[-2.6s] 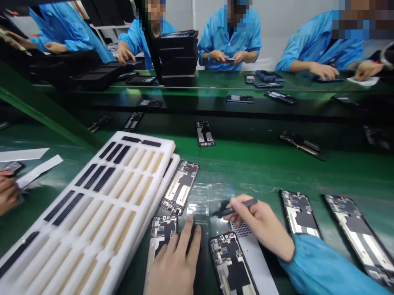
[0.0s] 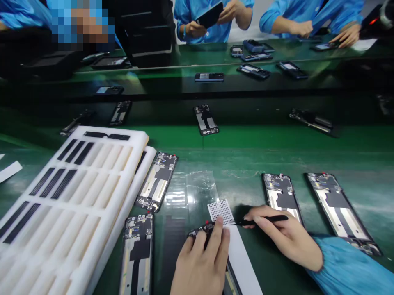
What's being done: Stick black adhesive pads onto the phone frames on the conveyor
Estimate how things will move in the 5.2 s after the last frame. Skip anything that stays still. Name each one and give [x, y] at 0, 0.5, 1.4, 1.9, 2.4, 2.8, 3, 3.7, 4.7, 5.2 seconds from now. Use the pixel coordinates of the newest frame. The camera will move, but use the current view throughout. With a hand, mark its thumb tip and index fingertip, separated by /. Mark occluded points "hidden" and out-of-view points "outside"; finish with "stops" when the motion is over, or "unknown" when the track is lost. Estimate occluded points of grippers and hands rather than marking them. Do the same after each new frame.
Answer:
black tweezers: [262, 220] [220, 165] [216, 170] [231, 185] [233, 191] [265, 180] [256, 211] [259, 215] [322, 174] [305, 169]
small black module with adhesive pad: hidden hidden hidden [195, 198] [196, 206] [188, 202] [208, 230] hidden hidden hidden
left hand: [213, 252]/[226, 232] [176, 204]/[194, 182] [181, 200]/[193, 182] [203, 201]/[209, 202] [198, 201]/[210, 196] [197, 207]/[204, 195] [205, 247]/[223, 225] [215, 247]/[224, 228] unknown
right hand: [257, 217]/[248, 223] [214, 154]/[210, 167] [212, 165]/[207, 172] [223, 180]/[212, 190] [224, 190]/[213, 193] [255, 182]/[243, 187] [252, 210]/[243, 215] [251, 217]/[239, 219] [323, 166]/[302, 182] [302, 164]/[289, 178]

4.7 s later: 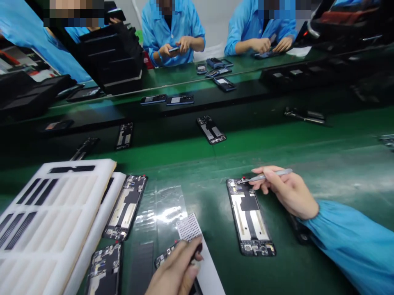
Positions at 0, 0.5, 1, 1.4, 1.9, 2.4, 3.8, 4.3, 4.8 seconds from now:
black tweezers: [266, 175] [255, 172] [272, 164] [265, 166] [261, 166] [261, 165] hidden hidden [172, 239]
phone frame: [249, 217] [249, 217] [249, 217] [250, 211] [258, 217] [257, 216] [195, 151] stops
right hand: [263, 168]/[256, 185] [250, 168]/[245, 182] [271, 159]/[260, 162] [262, 161]/[255, 164] [257, 160]/[253, 166] [257, 160]/[254, 165] unknown

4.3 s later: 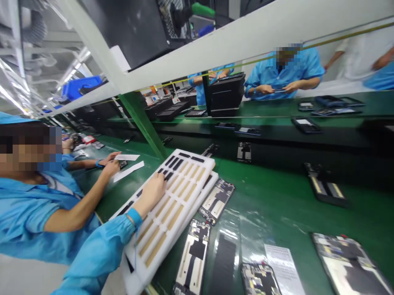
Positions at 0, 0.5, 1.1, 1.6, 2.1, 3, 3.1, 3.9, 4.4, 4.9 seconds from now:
black tweezers: hidden [311, 246] [249, 227] [250, 226] [266, 242] [284, 205] [282, 207] [281, 206] [276, 210] [280, 209]
small black module with adhesive pad: hidden [171, 176] [207, 273] [216, 262] [226, 250] [236, 241] [245, 239] [239, 216] stops
left hand: [170, 185]/[167, 179] [176, 176]/[172, 172] [225, 284]/[223, 261] [220, 271]/[233, 252] [221, 230]/[238, 240] [238, 239]/[241, 221] [230, 236]/[248, 220] [249, 216]/[248, 215] [244, 221]/[246, 210] [244, 218]/[249, 214]

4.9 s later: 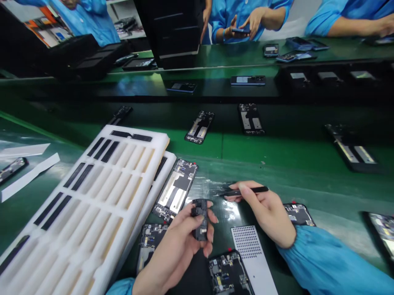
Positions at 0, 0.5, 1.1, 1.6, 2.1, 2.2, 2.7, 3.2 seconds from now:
black tweezers: [245, 191] [245, 207] [243, 211] [249, 220] [313, 248] [318, 250] [308, 264] [309, 265]
small black module with adhesive pad: [200, 219] [206, 225] [208, 226] [207, 225] [199, 257] [213, 261] hidden hidden
left hand: [204, 217]/[211, 208] [211, 222]/[217, 212] [213, 225]/[219, 214] [213, 226]/[218, 213] [212, 257]/[214, 228] [217, 268]/[223, 237] outside/[253, 256] [244, 283]/[252, 257]
right hand: [239, 186]/[229, 197] [240, 201]/[228, 213] [240, 203]/[228, 216] [241, 217]/[229, 219] unknown

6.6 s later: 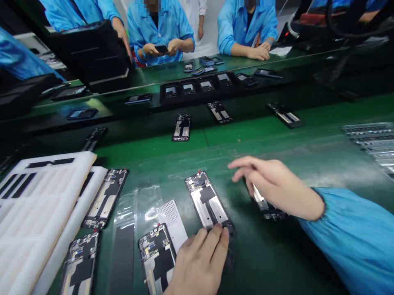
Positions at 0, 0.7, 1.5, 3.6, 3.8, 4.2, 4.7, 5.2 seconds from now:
black tweezers: hidden hidden [200, 166] hidden hidden hidden hidden [125, 220]
phone frame: [208, 205] [207, 204] [207, 205] [191, 113] [193, 121] stops
phone frame: [220, 112] [220, 112] [220, 112] [220, 112] [240, 102] [229, 148] [239, 225] [235, 180]
small black module with adhesive pad: [227, 229] [220, 229] [214, 224] hidden hidden hidden hidden hidden
left hand: [209, 249]/[225, 231] [196, 236]/[214, 211] [184, 210]/[186, 189] unknown

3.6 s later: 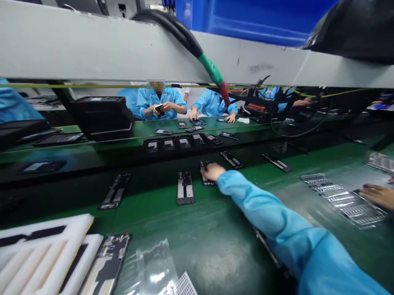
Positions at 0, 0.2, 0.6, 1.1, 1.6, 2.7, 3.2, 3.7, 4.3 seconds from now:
black tweezers: hidden hidden hidden hidden outside outside [197, 234] [174, 237] [176, 238]
phone frame: [231, 159] [231, 158] [232, 199] outside [254, 235] stops
right hand: [204, 162]/[207, 158] [227, 153]/[231, 150] [229, 195]/[235, 206] [228, 255]/[231, 289] outside outside [192, 228]/[194, 235] [167, 232]/[170, 243] [167, 236]/[168, 246]

